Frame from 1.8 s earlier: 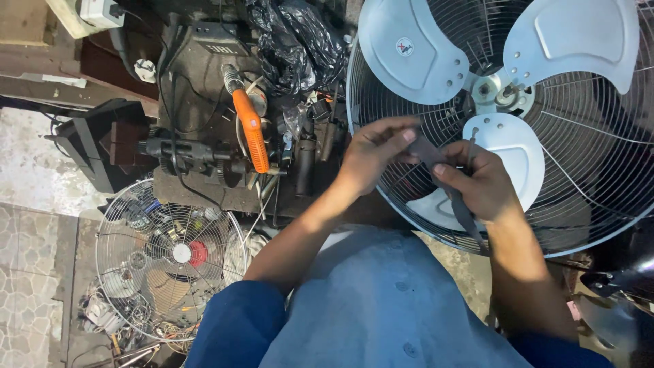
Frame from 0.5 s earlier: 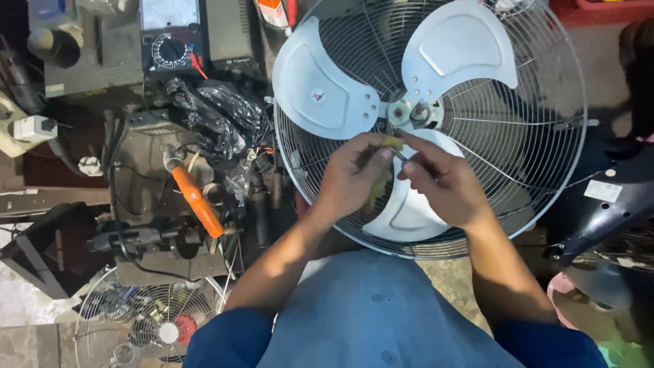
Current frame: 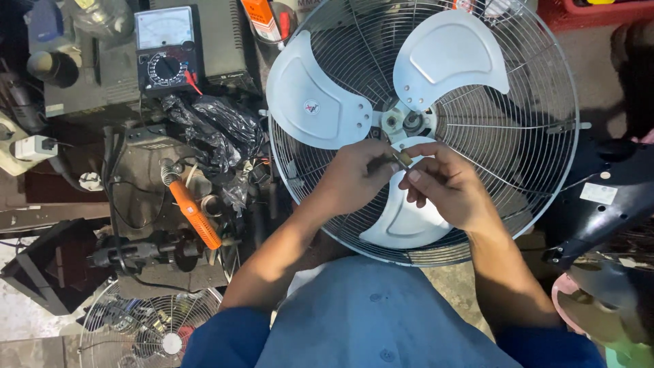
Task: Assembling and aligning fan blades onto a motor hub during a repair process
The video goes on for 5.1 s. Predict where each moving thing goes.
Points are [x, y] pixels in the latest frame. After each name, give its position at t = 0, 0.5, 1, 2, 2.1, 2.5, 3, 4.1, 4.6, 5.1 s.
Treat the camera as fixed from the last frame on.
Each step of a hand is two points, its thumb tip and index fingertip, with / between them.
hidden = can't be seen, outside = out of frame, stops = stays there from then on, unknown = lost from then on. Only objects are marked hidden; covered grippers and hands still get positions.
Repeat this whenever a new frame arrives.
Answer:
yellow-backed sandpaper strip: [403, 158] [395, 168] [380, 175] [292, 172] [293, 174] [381, 172] [362, 123] [465, 134] [460, 128] [475, 131]
slim metal rod tool: [406, 170] [408, 172] [402, 183] [403, 185] [400, 184] [401, 182] [427, 171] [461, 194] stops
left hand: [389, 160]/[397, 159] [385, 168]/[393, 164] [383, 181]/[392, 176] [383, 174]/[396, 181] [382, 175]/[395, 180] [386, 189]/[400, 176] [422, 173]/[438, 149] [464, 183]/[462, 179] [471, 177]/[463, 184] [468, 173]/[461, 177]
right hand: [415, 175]/[409, 153] [419, 182]/[411, 167] [418, 190]/[410, 184] [412, 194]/[404, 184] [414, 190]/[404, 185] [413, 187]/[406, 188] [446, 178]/[438, 175] [457, 198]/[466, 190] [460, 191]/[452, 191] [464, 193]/[462, 198]

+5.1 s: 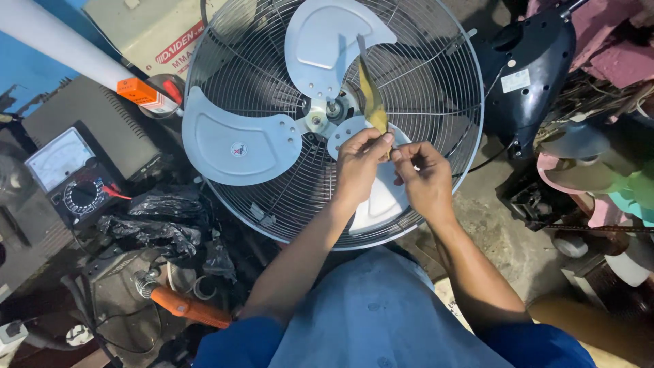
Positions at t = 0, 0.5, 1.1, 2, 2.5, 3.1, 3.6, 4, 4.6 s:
yellow-backed sandpaper strip: [372, 97] [371, 99] [358, 91] [334, 127] [339, 130] [333, 129] [350, 130] [334, 118] [151, 216]
slim metal rod tool: [394, 154] [392, 153] [396, 151] [393, 145] [390, 145] [388, 149] [390, 147] [385, 142] [369, 142]
left hand: [389, 135]/[387, 140] [393, 130]/[387, 140] [397, 134]/[389, 142] [384, 124]/[388, 128] [387, 128]/[390, 129] [382, 130]/[381, 135] [379, 125]/[382, 128] [372, 122]/[374, 131] [164, 186]/[179, 182]
right hand: [396, 155]/[398, 159] [397, 157]/[400, 159] [395, 153]/[404, 158] [393, 154]/[400, 155] [390, 148]/[396, 134] [386, 155]/[391, 146] [391, 149]/[389, 138] [389, 148]/[382, 126] [372, 149]/[376, 142]

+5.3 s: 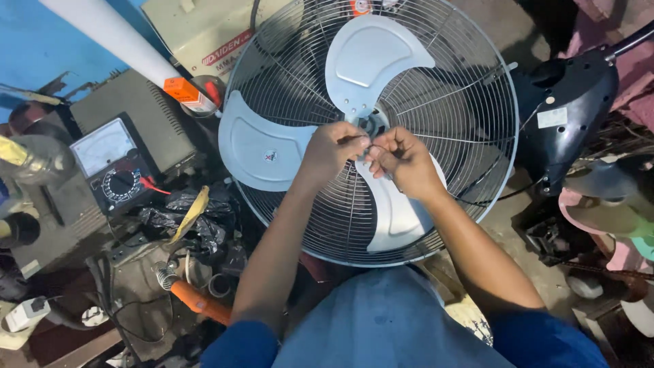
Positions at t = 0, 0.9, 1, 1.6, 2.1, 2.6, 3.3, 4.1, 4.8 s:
three-blade metal fan propeller: [345, 129] [345, 129] [345, 129] [345, 129] [345, 129] [350, 129] [392, 100] [414, 99] [433, 104]
slim metal rod tool: [375, 150] [396, 175] [396, 176] [389, 160] [388, 158] [375, 143] [406, 116] [426, 109] [444, 115]
left hand: [366, 141]/[365, 137] [380, 140]/[377, 133] [379, 142]/[375, 135] [383, 142]/[383, 134] [381, 145]/[384, 143] [344, 139]/[335, 128] [386, 111]/[371, 99] [413, 106]/[405, 116] [431, 116]/[410, 108]
right hand: [375, 149]/[375, 144] [395, 152]/[389, 146] [394, 153]/[387, 147] [391, 157]/[392, 144] [390, 161]/[390, 153] [377, 146]/[372, 145] [419, 128]/[415, 131] [440, 120]/[434, 123] [454, 127]/[448, 124]

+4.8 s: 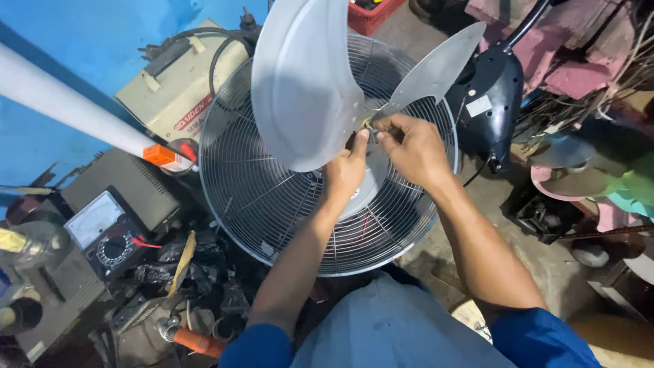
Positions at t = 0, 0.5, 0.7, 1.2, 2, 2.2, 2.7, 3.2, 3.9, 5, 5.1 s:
three-blade metal fan propeller: [366, 122] [363, 126] [364, 123] [369, 124] [372, 127] [369, 127] [368, 129] [368, 130] [373, 134] [365, 132] [364, 135]
slim metal rod tool: [373, 129] [371, 132] [371, 129] [374, 126] [378, 139] [372, 131] [383, 148] [397, 161] [402, 162] [370, 135] [371, 139]
left hand: [368, 132]/[352, 129] [368, 136]/[351, 124] [367, 138]/[353, 128] [364, 136]/[355, 130] [367, 132]/[362, 134] [366, 137]/[361, 138] [370, 139]/[362, 142] [365, 143]/[358, 141] stops

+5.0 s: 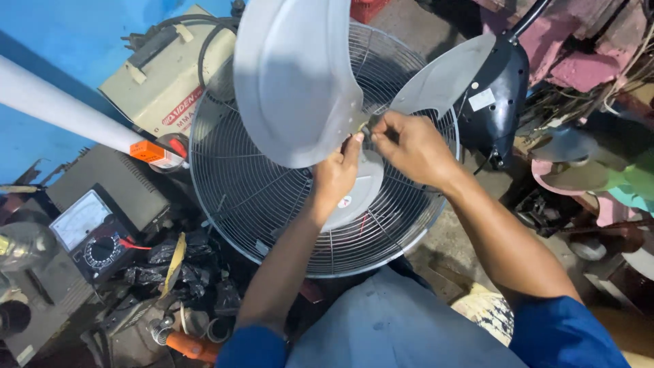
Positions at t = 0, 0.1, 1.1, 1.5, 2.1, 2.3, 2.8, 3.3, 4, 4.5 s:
three-blade metal fan propeller: [364, 127] [363, 130] [359, 123] [360, 129] [363, 127] [364, 128] [362, 131] [358, 131] [338, 122] [335, 119]
slim metal rod tool: [369, 130] [370, 135] [366, 130] [366, 141] [365, 131] [367, 131] [394, 167] [387, 162] [412, 185] [351, 221]
left hand: [362, 140]/[356, 142] [365, 141]/[356, 138] [354, 139]/[351, 141] [357, 142]/[354, 143] [357, 145]/[350, 148] [359, 147]/[354, 148] [358, 144]/[353, 140] [361, 140]/[350, 136] [336, 132]/[333, 143] [336, 127]/[334, 124]
right hand: [381, 140]/[378, 141] [380, 143]/[378, 143] [369, 138]/[371, 137] [372, 137]/[372, 143] [367, 141]/[370, 141] [368, 140]/[373, 143] [374, 137]/[375, 141] [371, 132]/[371, 135] [407, 167]/[404, 162] [362, 228]/[353, 223]

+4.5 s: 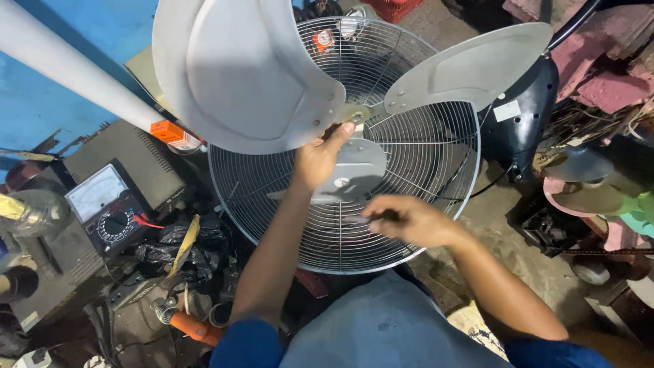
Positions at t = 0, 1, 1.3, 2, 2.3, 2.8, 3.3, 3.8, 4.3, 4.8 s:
three-blade metal fan propeller: [356, 116] [327, 104] [354, 110] [377, 111] [371, 109] [352, 117] [344, 121] stops
left hand: [356, 123]/[354, 121] [323, 110]/[323, 118] [350, 122]/[351, 118] [330, 143]/[332, 138] [340, 141]/[341, 135] [341, 138]/[345, 130] [344, 140]/[341, 148] [342, 145]/[340, 152] [316, 197]/[314, 199] [312, 202]/[310, 202]
right hand: [373, 227]/[365, 221] [291, 255]/[289, 246] [358, 144]/[365, 106] [397, 128]/[369, 104] [394, 121]/[364, 99] [355, 133]/[347, 112] [355, 137]/[336, 119] [352, 135]/[339, 121] [349, 139]/[333, 122] [346, 139]/[328, 121]

